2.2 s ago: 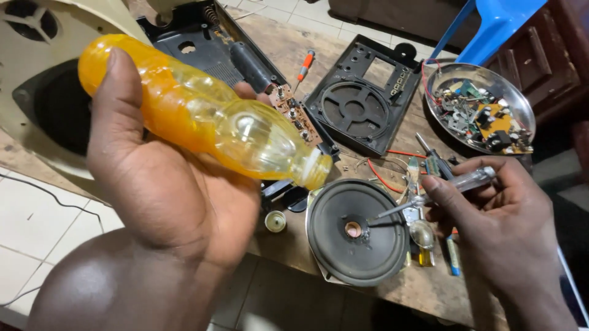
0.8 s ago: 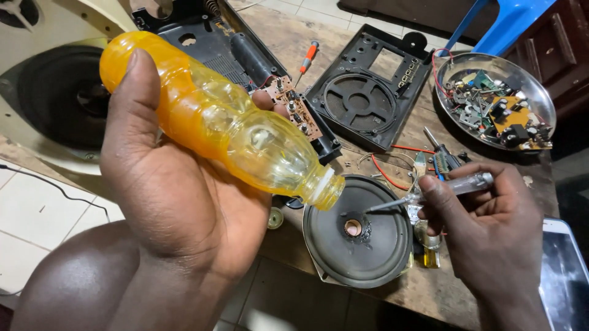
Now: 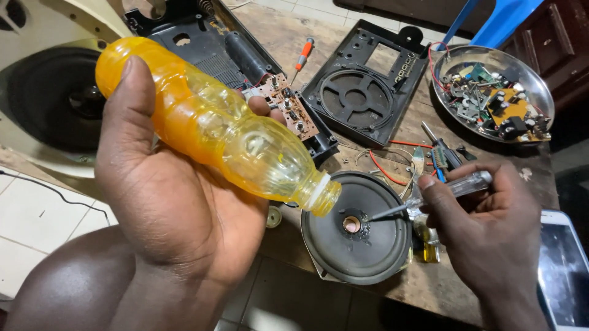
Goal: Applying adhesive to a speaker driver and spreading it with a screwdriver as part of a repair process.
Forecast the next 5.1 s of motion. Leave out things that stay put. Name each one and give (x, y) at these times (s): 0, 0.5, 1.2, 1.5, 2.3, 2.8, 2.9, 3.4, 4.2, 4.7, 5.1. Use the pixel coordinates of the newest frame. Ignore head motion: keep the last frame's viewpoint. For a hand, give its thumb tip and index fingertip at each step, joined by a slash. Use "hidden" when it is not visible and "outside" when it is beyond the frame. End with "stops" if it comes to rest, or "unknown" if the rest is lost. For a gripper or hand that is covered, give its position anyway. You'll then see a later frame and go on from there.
plastic bottle of yellow adhesive: (214, 126) (219, 129) (223, 132) (229, 136) (251, 139) (242, 137) (230, 132) (242, 138) (236, 133) (198, 115) (196, 111)
clear-handled screwdriver: (431, 198) (427, 192) (431, 187) (431, 188) (399, 201) (393, 198) (395, 194) (393, 203) (391, 197) (437, 186) (426, 170)
left hand: (127, 75)/(198, 73) (136, 79)/(201, 74) (150, 79)/(201, 78) (158, 86)/(199, 82) (185, 94)/(227, 91) (169, 91)/(214, 82) (157, 93)/(205, 83) (167, 96)/(210, 87) (163, 91)/(205, 83) (107, 76)/(165, 63) (105, 65)/(163, 53)
right hand: (424, 178)/(447, 180) (423, 176)/(446, 177) (436, 175)/(450, 172) (453, 191)/(465, 168) (415, 204)/(425, 192) (421, 197)/(424, 191) (425, 196)/(427, 193) (413, 202)/(420, 198) (419, 197)/(418, 206) (450, 185)/(471, 179) (419, 165)/(457, 106)

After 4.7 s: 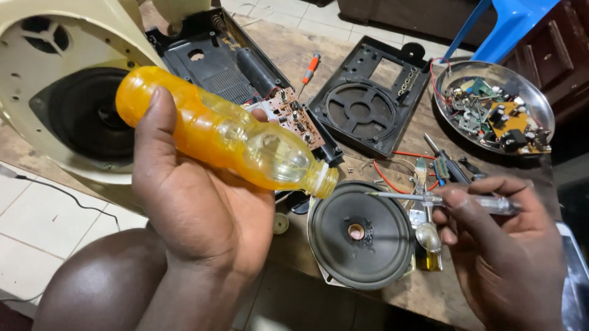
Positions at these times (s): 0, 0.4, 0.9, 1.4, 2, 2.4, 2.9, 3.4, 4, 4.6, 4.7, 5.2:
plastic bottle of yellow adhesive: (223, 133) (222, 130) (225, 132) (239, 140) (242, 143) (248, 146) (246, 148) (247, 144) (273, 146) (275, 143) (272, 143) (250, 133)
clear-handled screwdriver: (442, 200) (430, 186) (397, 187) (397, 180) (403, 187) (405, 185) (405, 183) (410, 175) (409, 184) (400, 187) (401, 185) (417, 179)
left hand: (153, 102)/(194, 87) (152, 93)/(195, 79) (159, 63)/(202, 61) (188, 69)/(224, 64) (217, 85)/(245, 76) (224, 85)/(250, 74) (223, 95)/(247, 83) (209, 101)/(231, 87) (236, 107)/(252, 91) (230, 107)/(250, 96) (228, 105)/(247, 94) (190, 97)/(216, 85)
right hand: (454, 200)/(475, 194) (424, 180)/(460, 125) (396, 167)/(422, 122) (396, 159)/(422, 122) (407, 160)/(431, 134) (411, 153)/(434, 132) (410, 156)/(430, 143) (412, 163)/(427, 157) (423, 170)/(438, 174) (424, 161)/(426, 184) (426, 160)/(426, 182) (432, 166)/(445, 177)

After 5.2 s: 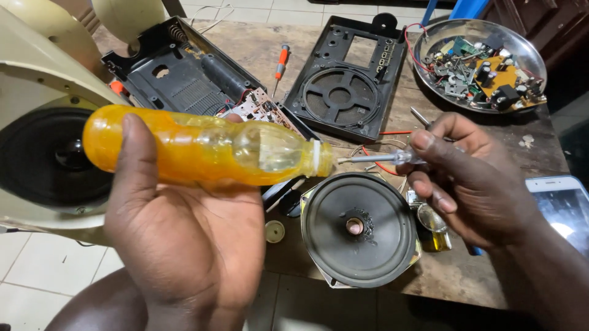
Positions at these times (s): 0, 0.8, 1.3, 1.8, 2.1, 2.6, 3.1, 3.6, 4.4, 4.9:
plastic bottle of yellow adhesive: (208, 148) (228, 154) (258, 161) (265, 161) (255, 155) (223, 149) (192, 149) (178, 148) (176, 153) (184, 154)
clear-handled screwdriver: (405, 157) (405, 164) (393, 173) (390, 175) (393, 169) (397, 164) (420, 165) (401, 171) (399, 168) (390, 171)
left hand: (120, 126)/(161, 103) (156, 124)/(182, 109) (193, 126)/(219, 116) (198, 124)/(227, 116) (187, 122)/(212, 116) (145, 123)/(179, 103) (95, 128)/(146, 101) (68, 127)/(121, 100) (79, 132)/(120, 101) (88, 129)/(131, 103)
right hand: (418, 140)/(434, 150) (422, 171)/(437, 152) (411, 188)/(428, 161) (414, 182)/(426, 158) (415, 177)/(423, 155) (417, 169)/(423, 153) (418, 164)/(440, 139) (394, 164)/(409, 132) (391, 155)/(403, 125) (384, 158)/(398, 128)

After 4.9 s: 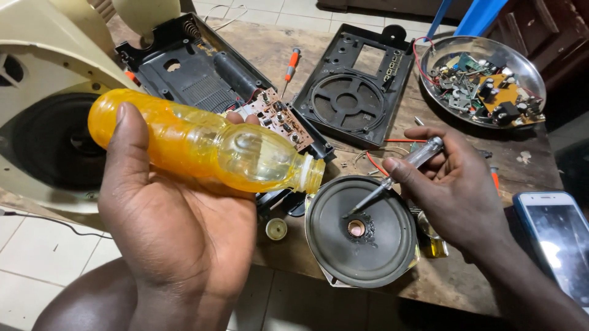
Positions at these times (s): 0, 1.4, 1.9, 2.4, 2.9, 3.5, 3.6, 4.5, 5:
plastic bottle of yellow adhesive: (204, 145) (201, 149) (201, 148) (202, 148) (204, 147) (209, 147) (207, 140) (299, 204) (280, 214)
clear-handled screwdriver: (395, 177) (410, 179) (414, 183) (421, 188) (424, 183) (429, 199) (436, 191) (439, 240) (431, 274)
left hand: (122, 114)/(156, 93) (125, 115)/(166, 94) (122, 114)/(166, 95) (120, 115)/(159, 94) (124, 114)/(159, 93) (133, 114)/(166, 93) (133, 110)/(166, 91) (256, 142)/(291, 132) (239, 147)/(279, 148)
right hand: (389, 164)/(404, 136) (399, 166)/(416, 146) (404, 163)/(422, 147) (404, 175)/(428, 165) (410, 170)/(438, 165) (405, 182)/(438, 183) (413, 178)/(452, 182) (421, 220)/(449, 232) (409, 246)/(448, 275)

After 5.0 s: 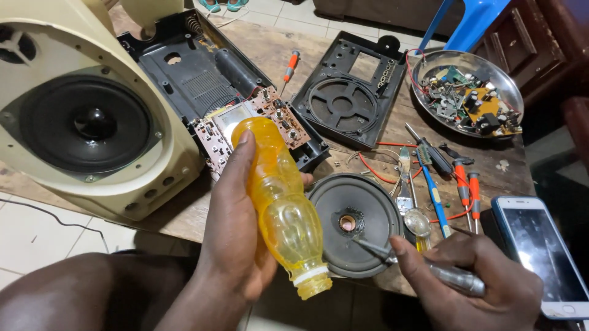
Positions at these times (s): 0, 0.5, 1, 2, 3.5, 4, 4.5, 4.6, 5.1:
plastic bottle of yellow adhesive: (279, 202) (277, 202) (273, 198) (282, 198) (242, 179) (277, 166) stops
clear-handled screwdriver: (416, 264) (402, 274) (435, 238) (430, 228) (389, 281) (401, 262) (408, 255) (409, 258) (401, 259)
left hand: (244, 136)/(280, 140) (242, 133)/(284, 144) (245, 130)/(279, 133) (260, 128)/(292, 127) (188, 129)/(222, 118) (217, 115)/(260, 111) (227, 109)/(262, 106) (231, 107)/(261, 105) (243, 110)/(269, 110)
right hand: (397, 238)/(432, 265) (388, 245)/(416, 280) (418, 220)/(441, 236) (429, 230)/(427, 230) (384, 284)/(394, 258) (404, 259)/(394, 257) (416, 250)/(396, 255) (419, 250)/(395, 261) (416, 244)/(398, 276)

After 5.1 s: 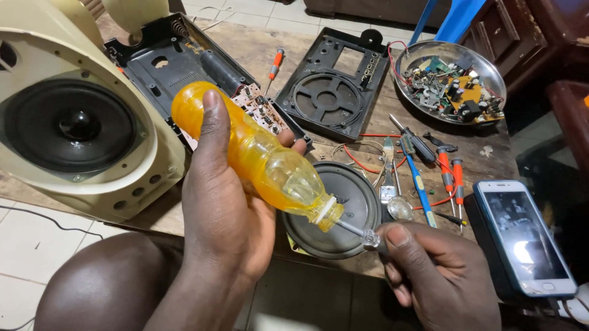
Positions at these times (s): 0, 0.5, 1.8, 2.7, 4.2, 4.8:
plastic bottle of yellow adhesive: (254, 155) (244, 150) (227, 180) (245, 184) (266, 194) (263, 193)
clear-handled screwdriver: (379, 243) (369, 241) (408, 229) (373, 263) (417, 225) (411, 228)
left hand: (205, 102)/(244, 104) (185, 102)/(221, 98) (160, 128)/(223, 127) (187, 124)/(250, 138) (228, 125)/(276, 137) (226, 126)/(271, 134)
right hand: (392, 227)/(377, 260) (389, 223)/(353, 254) (404, 233)/(402, 221) (370, 263)/(364, 247) (406, 232)/(405, 224) (401, 232)/(399, 227)

